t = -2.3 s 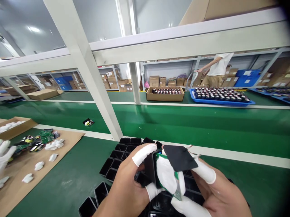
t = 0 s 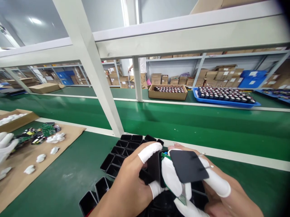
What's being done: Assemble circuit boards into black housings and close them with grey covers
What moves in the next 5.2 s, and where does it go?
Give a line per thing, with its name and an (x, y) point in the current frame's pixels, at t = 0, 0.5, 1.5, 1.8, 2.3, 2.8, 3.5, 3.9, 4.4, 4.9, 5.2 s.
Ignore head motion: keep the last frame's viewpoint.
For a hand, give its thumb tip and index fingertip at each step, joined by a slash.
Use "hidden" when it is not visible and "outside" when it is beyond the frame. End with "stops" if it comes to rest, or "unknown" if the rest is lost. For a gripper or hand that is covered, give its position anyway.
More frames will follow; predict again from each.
green circuit board with white pad and wired grey plug cover: hidden (174, 172) (172, 170) (172, 170) (173, 169) (172, 169) (175, 174) (169, 169) (168, 166) (169, 168) (168, 170)
black plastic housing: (155, 168) (155, 168) (154, 167) (155, 167) (155, 167) (154, 167) (156, 170) (157, 169) (159, 170) (162, 178) (158, 172)
left hand: (163, 176)/(165, 147) (162, 177)/(165, 147) (164, 177)/(166, 147) (164, 179)/(166, 149) (167, 182)/(165, 149) (165, 180)/(166, 149) (167, 176)/(172, 149) (173, 187)/(167, 148) (171, 183)/(171, 149) (176, 189)/(171, 155) (173, 186)/(171, 150)

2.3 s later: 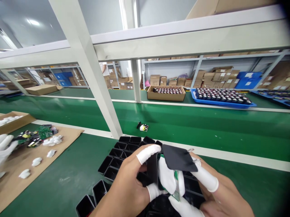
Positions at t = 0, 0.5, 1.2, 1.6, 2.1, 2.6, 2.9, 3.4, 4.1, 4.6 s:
black plastic housing: (153, 169) (152, 169) (154, 172) (155, 171) (157, 172) (160, 180) (156, 175) (155, 172) (157, 174) (158, 173)
left hand: (165, 184)/(163, 151) (163, 182)/(164, 150) (165, 178)/(170, 151) (171, 189)/(165, 150) (169, 185)/(168, 151) (174, 191)/(169, 156) (171, 189)/(169, 152) (171, 186)/(166, 152) (154, 173)/(160, 152) (154, 174)/(161, 152)
right hand: (176, 194)/(191, 160) (176, 196)/(181, 159) (177, 195)/(174, 159) (167, 192)/(164, 147) (163, 178)/(155, 145) (170, 175)/(151, 149) (171, 189)/(156, 154) (176, 178)/(158, 151) (169, 192)/(155, 153) (169, 182)/(160, 156)

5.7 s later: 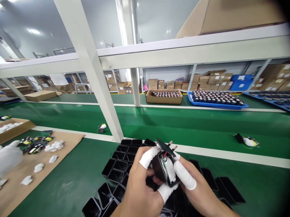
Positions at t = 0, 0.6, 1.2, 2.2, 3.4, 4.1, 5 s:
green circuit board with white pad and wired grey plug cover: (169, 167) (166, 170) (162, 174) (152, 198) (175, 200) (188, 179) (197, 169)
black plastic housing: (160, 168) (154, 162) (157, 175) (165, 192) (161, 190) (165, 186) (154, 175)
left hand: (172, 181)/(167, 151) (154, 167)/(151, 142) (159, 177)/(159, 151) (161, 179)/(171, 168) (164, 193)/(162, 158) (174, 172)/(174, 161) outside/(164, 154)
right hand: (169, 164)/(156, 154) (164, 174)/(162, 152) (169, 162)/(162, 152) (176, 201)/(169, 187) (176, 192)/(170, 185) (191, 171)/(187, 154) (195, 172)/(188, 147)

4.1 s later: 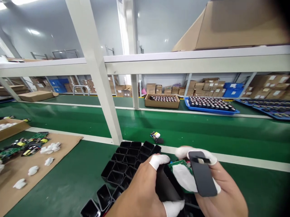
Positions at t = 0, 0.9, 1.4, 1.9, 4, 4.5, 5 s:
green circuit board with white pad and wired grey plug cover: (188, 176) (196, 166) (190, 169) (184, 172) hidden hidden hidden
black plastic housing: (167, 184) (157, 172) (163, 167) (161, 171) (160, 174) (162, 174) (163, 173)
left hand: (175, 171)/(175, 161) (183, 216)/(166, 153) (171, 191)/(161, 148) (173, 196)/(165, 151) (168, 194)/(161, 154) (170, 195)/(164, 154) (176, 199)/(170, 158)
right hand: (190, 169)/(187, 154) (194, 168)/(188, 148) (194, 184)/(193, 148) (187, 197)/(192, 158) unknown

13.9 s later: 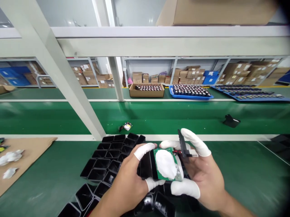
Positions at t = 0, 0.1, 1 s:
green circuit board with white pad and wired grey plug cover: (168, 164) (167, 165) (163, 168)
left hand: (165, 178)/(159, 148) (164, 177)/(158, 147) (157, 172)/(157, 146)
right hand: (174, 190)/(185, 132) (174, 195)/(188, 136) (168, 197)/(181, 151)

